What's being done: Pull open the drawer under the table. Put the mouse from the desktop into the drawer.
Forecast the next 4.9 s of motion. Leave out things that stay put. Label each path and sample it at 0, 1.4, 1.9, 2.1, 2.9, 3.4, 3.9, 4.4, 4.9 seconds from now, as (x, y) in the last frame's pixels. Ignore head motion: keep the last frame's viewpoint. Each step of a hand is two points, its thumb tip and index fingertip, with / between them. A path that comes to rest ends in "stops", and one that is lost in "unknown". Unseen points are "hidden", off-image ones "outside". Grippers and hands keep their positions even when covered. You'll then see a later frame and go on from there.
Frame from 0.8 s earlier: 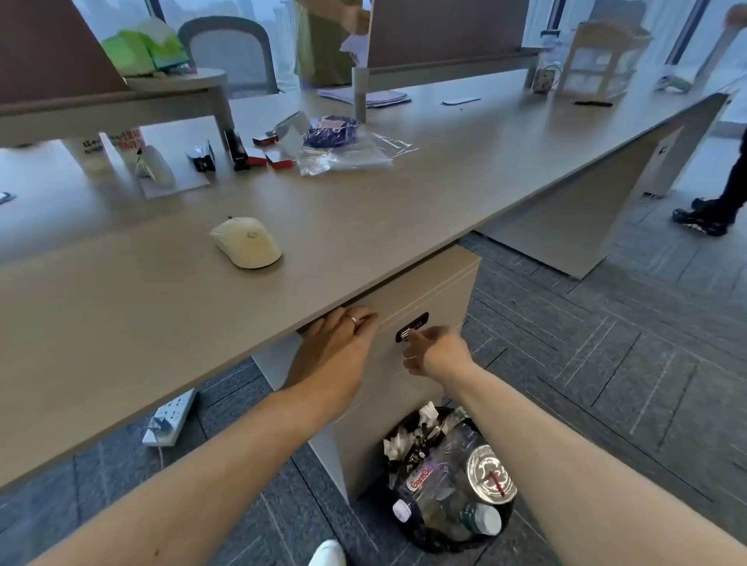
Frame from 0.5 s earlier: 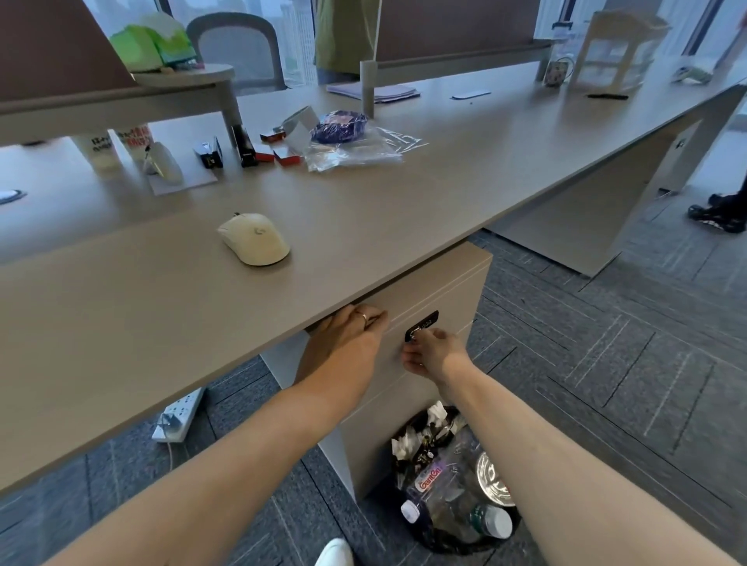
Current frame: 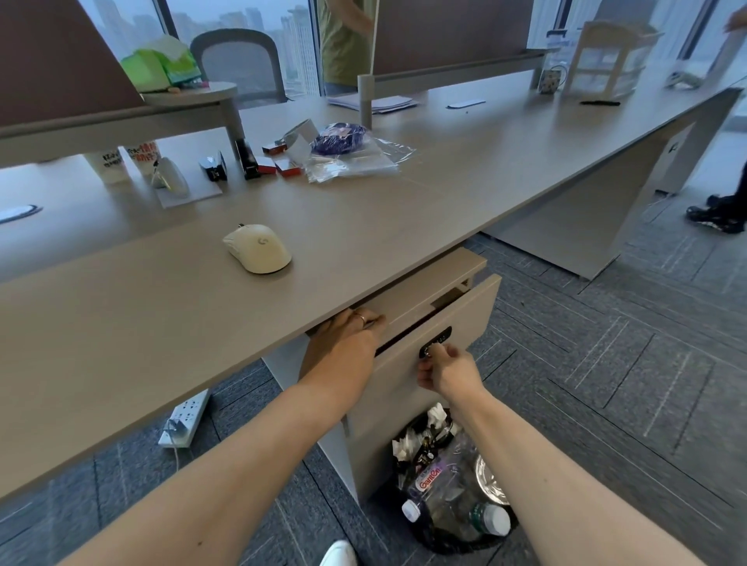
light wooden drawer with black lock: (432, 338) (455, 378) (459, 376) (458, 378) stops
white computer mouse: (258, 249) (258, 249) (258, 249) (258, 249) (244, 245) (247, 247) (300, 228) (476, 283) (509, 338)
left hand: (360, 338)/(389, 312) (356, 359)/(383, 310) (377, 358)/(394, 340) (357, 332)/(370, 301) (157, 287)/(128, 262) (167, 289)/(143, 269) (167, 290)/(140, 271) (353, 337)/(329, 266) (383, 365)/(389, 313)
right hand: (432, 350)/(431, 355) (540, 436)/(529, 444) (548, 424)/(538, 456) (561, 362)/(568, 388) (204, 242)/(221, 200) (228, 252)/(228, 229) (289, 244)/(282, 216) (471, 291)/(463, 253) (503, 348)/(492, 308)

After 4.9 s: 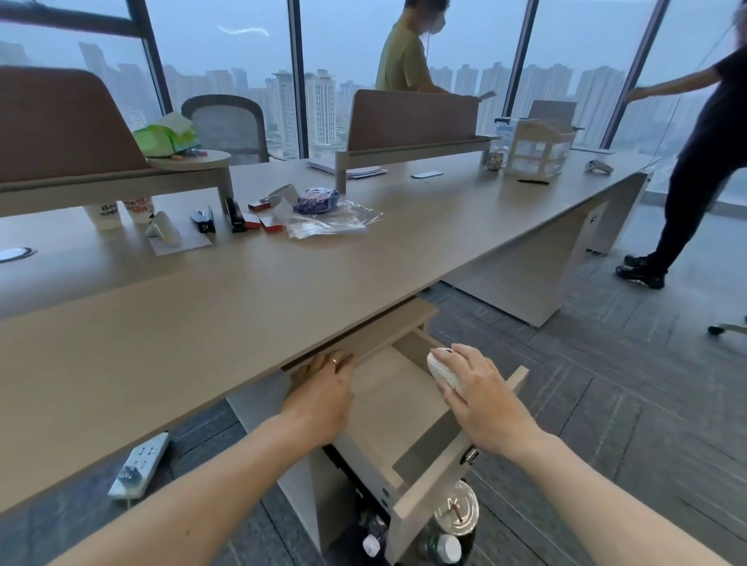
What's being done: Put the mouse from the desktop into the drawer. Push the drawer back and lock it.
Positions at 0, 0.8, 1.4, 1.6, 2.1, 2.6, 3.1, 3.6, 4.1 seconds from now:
light wooden drawer with black lock: (426, 432) (426, 432) (426, 432) (426, 432) (426, 432) (433, 434) (409, 413) (396, 378) (396, 367)
white computer mouse: (447, 371) (409, 396) (412, 408) (415, 407) (422, 412) (422, 412) (422, 412) hidden hidden
left hand: (348, 395)/(354, 352) (319, 392)/(348, 360) (318, 404)/(348, 358) (319, 400)/(348, 358) (317, 400)/(348, 355) (324, 397)/(351, 349) (330, 400)/(352, 350) (334, 387)/(349, 356) (322, 401)/(348, 355)
right hand: (441, 379)/(434, 348) (412, 410)/(392, 383) (409, 426)/(397, 387) (421, 426)/(404, 386) (459, 363)/(497, 328) (479, 408)/(488, 401) (437, 376)/(450, 368) (401, 358)/(418, 348) (387, 355)/(406, 341)

